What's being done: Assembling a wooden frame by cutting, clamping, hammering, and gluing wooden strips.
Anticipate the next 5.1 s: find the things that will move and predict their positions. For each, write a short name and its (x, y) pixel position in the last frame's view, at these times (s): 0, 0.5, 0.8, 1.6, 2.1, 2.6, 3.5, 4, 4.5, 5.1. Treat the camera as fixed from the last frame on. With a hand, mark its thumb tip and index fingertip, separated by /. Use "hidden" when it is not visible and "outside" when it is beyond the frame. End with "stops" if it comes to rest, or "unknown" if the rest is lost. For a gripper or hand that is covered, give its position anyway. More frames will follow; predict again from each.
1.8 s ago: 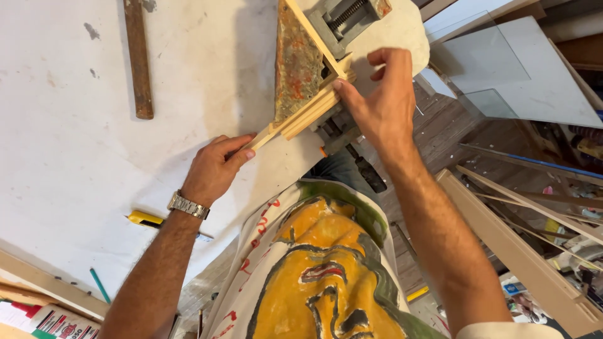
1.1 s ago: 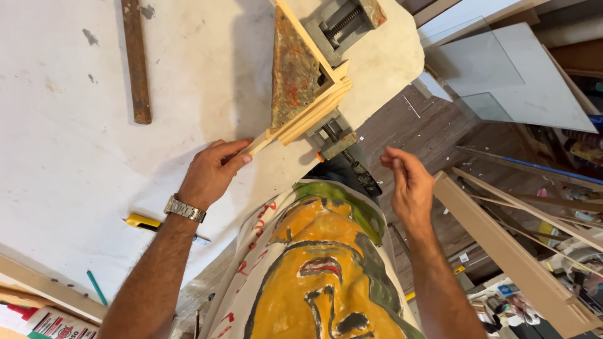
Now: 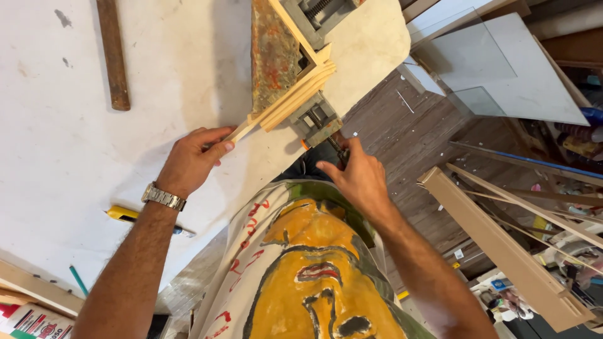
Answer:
gray metal corner clamp: (311, 40) (313, 41) (326, 38) (324, 36) (364, 94) (322, 82) (296, 62) stops
mottled triangular stone slab: (273, 57) (273, 57) (273, 57) (283, 55) (332, 97) (288, 91) (259, 75) stops
L-shaped wooden frame piece: (317, 63) (325, 63) (322, 62) (322, 57) (360, 108) (327, 85) (310, 73) stops
bundle of short wooden offcuts: (297, 98) (297, 98) (297, 98) (303, 96) (325, 133) (296, 126) (297, 105) stops
wooden-handled hammer: (112, 47) (112, 47) (112, 47) (112, 47) (112, 47) (112, 47) (112, 47) (112, 47) (112, 40) (322, 184)
left hand: (234, 145)/(234, 131) (232, 145)/(235, 131) (238, 143)/(236, 131) (361, 158)/(356, 149) (345, 189)/(344, 180) (332, 178)/(331, 173) (131, 281)/(128, 277) (70, 272)/(74, 268) (73, 275)/(69, 277) (272, 260)/(264, 262)
right hand: (320, 168)/(342, 153) (327, 177)/(344, 136) (519, 178)/(417, 152) outside (429, 89)/(440, 83) (397, 58)/(400, 37) (237, 183)/(263, 188) (172, 137)/(195, 140) (106, 71)/(120, 61) (295, 237)/(293, 224)

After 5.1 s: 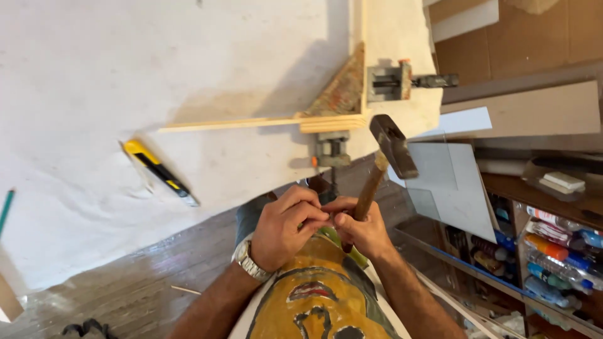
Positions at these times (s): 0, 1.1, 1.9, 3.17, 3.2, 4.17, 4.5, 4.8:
wooden-handled hammer: (377, 175) (429, 159) (429, 183) (405, 223) (405, 223) (403, 161) (401, 153) (400, 154)
left hand: (330, 217)/(325, 215) (395, 190)/(394, 191) (369, 109)/(368, 113) (371, 108)/(369, 114) (371, 108)/(368, 114) (364, 111)/(365, 116) stops
right hand: (334, 216)/(328, 209) (395, 197)/(392, 200) (412, 209)/(412, 222) (393, 243)/(395, 251) (393, 242)/(394, 250) (406, 212)/(416, 192) (408, 207)/(413, 179) (405, 206)/(410, 179)

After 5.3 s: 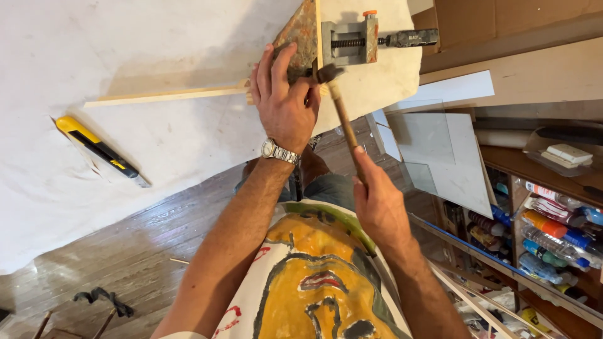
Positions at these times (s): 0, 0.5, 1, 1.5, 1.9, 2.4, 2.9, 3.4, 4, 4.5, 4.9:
gray metal corner clamp: (331, 47) (334, 46) (390, 17) (388, 12) stops
mottled triangular stone slab: (301, 38) (303, 43) (356, 15) (355, 24) (358, 6) outside outside outside outside outside (350, 18)
L-shaped wooden frame piece: (319, 68) (324, 76) (378, 44) stops
bundle of short wooden offcuts: hidden (303, 89) (354, 56) (341, 60) stops
wooden-handled hammer: (346, 124) (411, 142) (434, 133) (442, 98) (425, 90) (448, 73) (432, 81) (403, 96) (416, 81) (439, 84) (405, 109)
left hand: (318, 83)/(312, 86) (313, 106)/(283, 34) (363, 65)/outside (374, 18)/(348, 13) (374, 22)/outside (374, 21)/(353, 7) (373, 18)/(355, 5) (373, 21)/(353, 5) (371, 21)/(352, 4) (373, 19)/(356, 3) (371, 1)/outside
right hand: (357, 182)/(363, 151) (404, 196)/(424, 167) (429, 185)/(444, 157) (437, 169)/(450, 136) (428, 163)/(437, 129) (438, 163)/(452, 129) (426, 159)/(441, 126) (414, 158)/(423, 123) (422, 159)/(434, 127) (430, 157)/(443, 127) (409, 165)/(407, 140)

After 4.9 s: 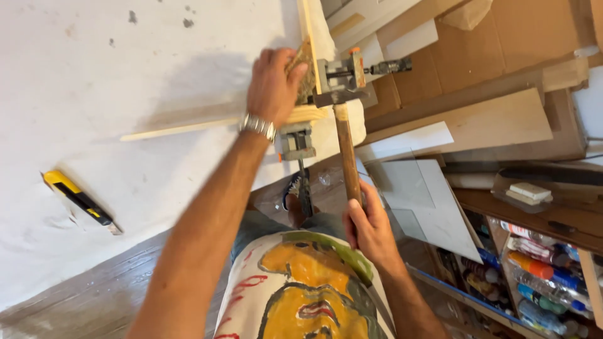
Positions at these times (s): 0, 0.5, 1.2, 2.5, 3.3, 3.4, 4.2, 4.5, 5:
gray metal corner clamp: (326, 75) (326, 75) (326, 75) (325, 137) (304, 137) (294, 133) (282, 135) stops
mottled triangular stone slab: (301, 75) (301, 75) (301, 75) (296, 124) (278, 123) (268, 119) (259, 116) (260, 118) (254, 117)
L-shaped wooden frame piece: (317, 89) (317, 89) (317, 89) (311, 153) (294, 151) (283, 148) (275, 148) (275, 149) (267, 147)
bundle of short wooden offcuts: (301, 115) (301, 115) (301, 115) (278, 150) (263, 147) (252, 143) (244, 143) (246, 144) (237, 144)
wooden-handled hammer: (346, 151) (201, 199) outside hidden hidden hidden outside stops
left hand: (308, 70)/(296, 65) (220, 128)/(224, 133) outside (270, 211)/(255, 219) (240, 229)/(224, 215) (226, 225)/(215, 217) (217, 225)/(206, 223) (195, 220)/(221, 233) (256, 167)/(214, 148)
right hand: (354, 199)/(353, 178) (303, 229)/(281, 215) (206, 233)/(212, 220) (368, 164)/(383, 165) (377, 141)/(370, 164) (364, 146)/(361, 163) (356, 160)/(357, 152) (357, 158)/(355, 154) (287, 150)/(294, 110)

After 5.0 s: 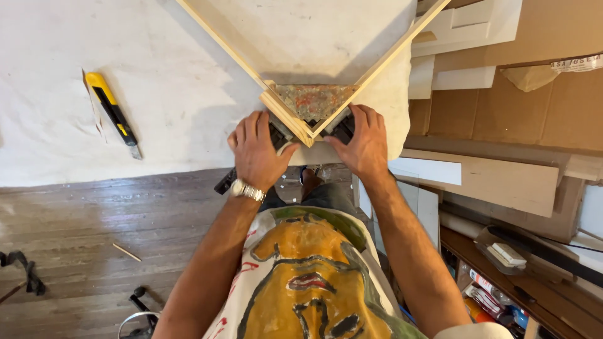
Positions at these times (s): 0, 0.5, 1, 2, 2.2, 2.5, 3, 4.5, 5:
gray metal corner clamp: (330, 127) (329, 124) (316, 128) (309, 111) stops
mottled triangular stone slab: (313, 100) (313, 100) (306, 88) (311, 55) stops
L-shaped wooden frame piece: (314, 133) (314, 133) (314, 133) (313, 131) (312, 132) (313, 132) (320, 119) (417, 118) (429, 97)
bundle of short wooden offcuts: (286, 119) (286, 119) (286, 119) (298, 131) (297, 131) (298, 132) (221, 103) (219, 91) (213, 93)
left hand: (295, 146)/(267, 114) (290, 142)/(266, 110) (282, 135)/(255, 109) (284, 117)/(290, 115) (286, 114)/(289, 116) (285, 116)/(289, 115) (208, 102)/(211, 102) (245, 91)/(233, 74) (307, 94)/(300, 97)
right hand: (329, 141)/(352, 108) (328, 139)/(351, 103) (314, 113)/(315, 64) (357, 91)/(346, 93) (359, 90)/(348, 95) (358, 89)/(347, 95) (363, 82)/(357, 79) (413, 141)/(417, 132) (428, 108)/(438, 100)

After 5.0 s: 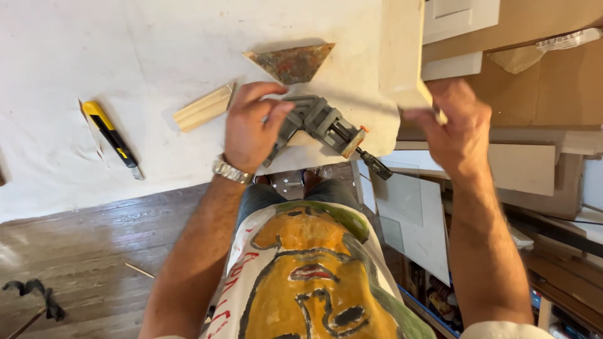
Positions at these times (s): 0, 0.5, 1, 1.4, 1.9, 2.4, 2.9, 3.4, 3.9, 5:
L-shaped wooden frame piece: (411, 92) (507, 6) (370, 102) (335, 119) (288, 147) (269, 158) (276, 175) (240, 150) (254, 155) (252, 134)
left hand: (292, 102)/(287, 105) (349, 91)/(321, 39) (245, 175)/(250, 164) (230, 189)/(235, 179) (243, 194)/(247, 178) (234, 217)/(230, 205) (229, 229)/(227, 217) (223, 219)/(213, 211) (231, 232)/(221, 223) (243, 222)/(225, 217)
right hand: (411, 104)/(419, 94) (539, 9)/(520, 23) (334, 134)/(327, 101) (321, 130)/(317, 111) (279, 156)/(272, 143) (307, 165)/(266, 129) (310, 225)/(288, 202) (294, 214)/(288, 116) (266, 246)/(237, 123) (268, 244)/(279, 147)

